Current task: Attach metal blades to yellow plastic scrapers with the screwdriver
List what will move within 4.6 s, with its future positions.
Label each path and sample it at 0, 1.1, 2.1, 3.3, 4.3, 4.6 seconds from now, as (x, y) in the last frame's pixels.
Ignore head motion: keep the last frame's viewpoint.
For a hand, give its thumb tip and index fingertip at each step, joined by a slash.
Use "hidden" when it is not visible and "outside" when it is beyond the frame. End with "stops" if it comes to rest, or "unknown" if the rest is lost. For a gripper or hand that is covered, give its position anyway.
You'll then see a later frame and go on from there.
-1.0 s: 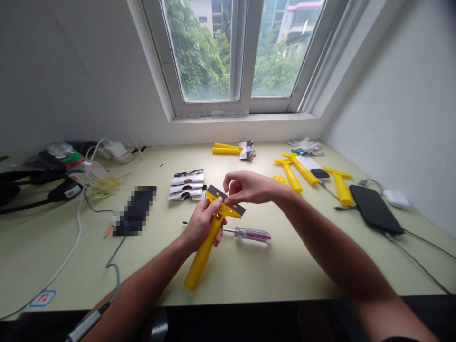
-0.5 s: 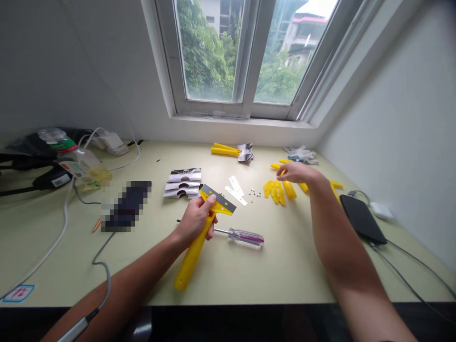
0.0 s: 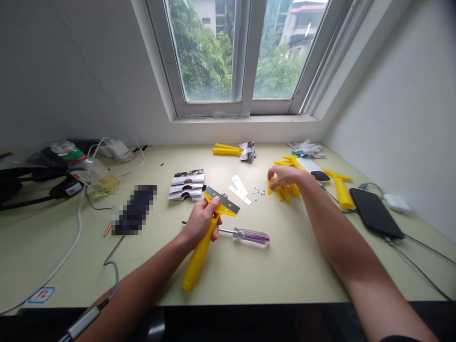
yellow plastic scraper: (203, 243) (205, 245) (205, 247) (205, 246) (197, 230) (199, 234)
metal scraper blade: (222, 199) (225, 203) (228, 206) (216, 195) (204, 185) (209, 188)
yellow plastic cover plate: (273, 184) (252, 182) (239, 181) (218, 203) (203, 191) (208, 194)
left hand: (220, 197)/(218, 211) (221, 198)/(221, 211) (223, 200)/(226, 212) (220, 199)/(219, 208) (207, 188)/(205, 195) (211, 191)/(209, 199)
right hand: (271, 187)/(269, 181) (255, 181)/(238, 171) (251, 186)/(245, 180) (226, 200)/(227, 198) (261, 188)/(259, 189) (258, 193)/(254, 193)

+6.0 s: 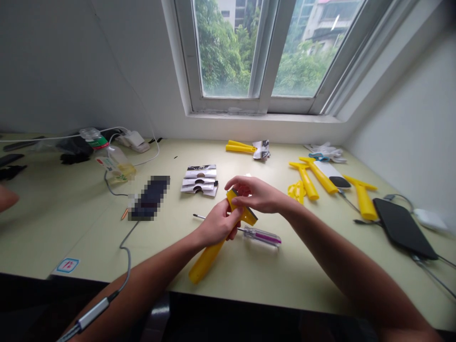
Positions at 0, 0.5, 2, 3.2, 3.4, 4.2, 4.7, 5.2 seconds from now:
yellow plastic scraper: (216, 244) (215, 238) (219, 189) (205, 210) (206, 214) (210, 219) (210, 223) (212, 223)
metal scraper blade: (247, 206) (248, 205) (229, 177) (215, 169) (216, 170) (221, 175) (223, 178) (224, 178)
yellow plastic cover plate: (241, 207) (243, 207) (226, 182) (214, 176) (216, 177) (220, 182) (223, 185) (223, 185)
left hand: (247, 206)/(241, 214) (244, 206)/(242, 203) (221, 193)/(228, 180) (219, 185)/(214, 179) (221, 185)/(217, 177) (227, 191)/(225, 188) stops
right hand: (233, 202)/(227, 193) (236, 198)/(227, 182) (242, 187)/(237, 188) (242, 190)/(239, 193) (244, 177)/(241, 178) (237, 186)/(235, 187) (236, 186)/(235, 173) (234, 188)/(231, 175)

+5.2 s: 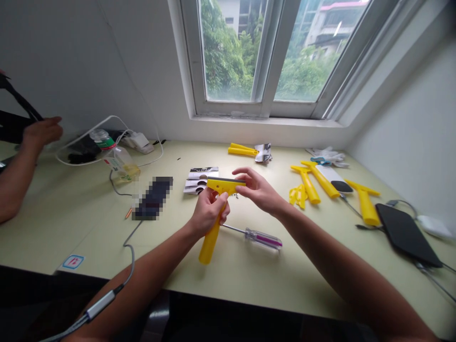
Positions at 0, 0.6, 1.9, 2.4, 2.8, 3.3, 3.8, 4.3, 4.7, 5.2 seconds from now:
metal scraper blade: (227, 180) (215, 175) (223, 179) (223, 179) (223, 180) hidden hidden hidden hidden (224, 182)
yellow plastic cover plate: (226, 186) (215, 180) (222, 185) stops
screwdriver with clear purple handle: (251, 235) (251, 235) (312, 169) (306, 168) (306, 167) (300, 169) (304, 161) (308, 161) (306, 163) (303, 163)
left hand: (230, 193)/(229, 191) (222, 186)/(220, 186) (228, 190)/(223, 191) (228, 190)/(224, 191) stops
right hand: (236, 189)/(234, 177) (251, 221)/(249, 209) (354, 156)/(354, 146) (353, 154)/(345, 146) (355, 153)/(346, 146) (342, 154)/(338, 146) (350, 138)/(344, 136) (367, 138)/(348, 136) (361, 143)/(345, 140) (336, 135)/(347, 140)

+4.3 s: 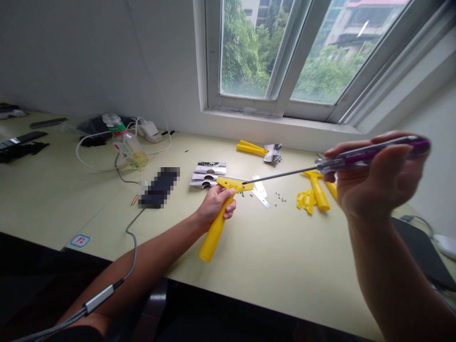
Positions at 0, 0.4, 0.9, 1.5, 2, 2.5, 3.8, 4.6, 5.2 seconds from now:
metal scraper blade: hidden hidden (234, 179) (233, 177) (229, 175) (224, 174) stops
yellow plastic cover plate: (234, 184) (235, 184) (233, 184) (233, 184) (228, 182) (224, 180) stops
screwdriver with clear purple handle: (333, 164) (332, 166) (328, 166) (332, 168) (321, 174) hidden (298, 173) (303, 172) (298, 171)
left hand: (239, 189)/(234, 191) (240, 190)/(234, 190) (240, 190)/(235, 189) (238, 189)/(233, 189) (237, 187)/(231, 187) (233, 185)/(227, 184) stops
right hand: (411, 144)/(383, 141) (404, 149)/(380, 145) (372, 138)/(381, 145) (364, 142)/(388, 140) (324, 176)/(365, 143) unknown

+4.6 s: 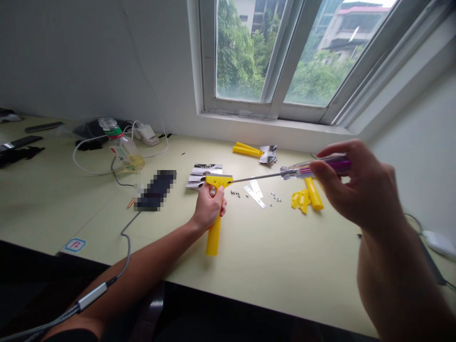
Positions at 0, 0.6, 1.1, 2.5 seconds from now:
yellow plastic scraper: (215, 216) (213, 215) (213, 215) (220, 231)
metal scraper blade: (219, 176) (217, 175) (218, 176) (243, 229)
yellow plastic cover plate: (219, 181) (217, 181) (218, 182) (236, 230)
screwdriver with clear purple handle: (291, 172) (287, 171) hidden (322, 221)
left hand: (227, 186)/(221, 185) (228, 185)/(221, 185) (228, 186)/(222, 184) (226, 233)/(239, 226)

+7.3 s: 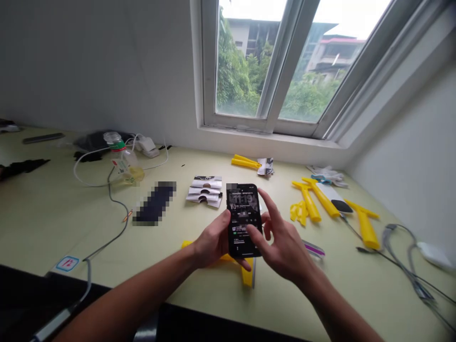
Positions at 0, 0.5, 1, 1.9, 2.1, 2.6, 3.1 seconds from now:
black smartphone: (244, 220) (246, 226) (248, 230) (246, 228) (245, 226) stops
right hand: (250, 229)/(260, 191) (268, 225)/(265, 206) (255, 239)/(247, 214) (254, 243)/(244, 223) (254, 248)/(239, 234) (254, 248)/(240, 231) (253, 249)/(245, 222)

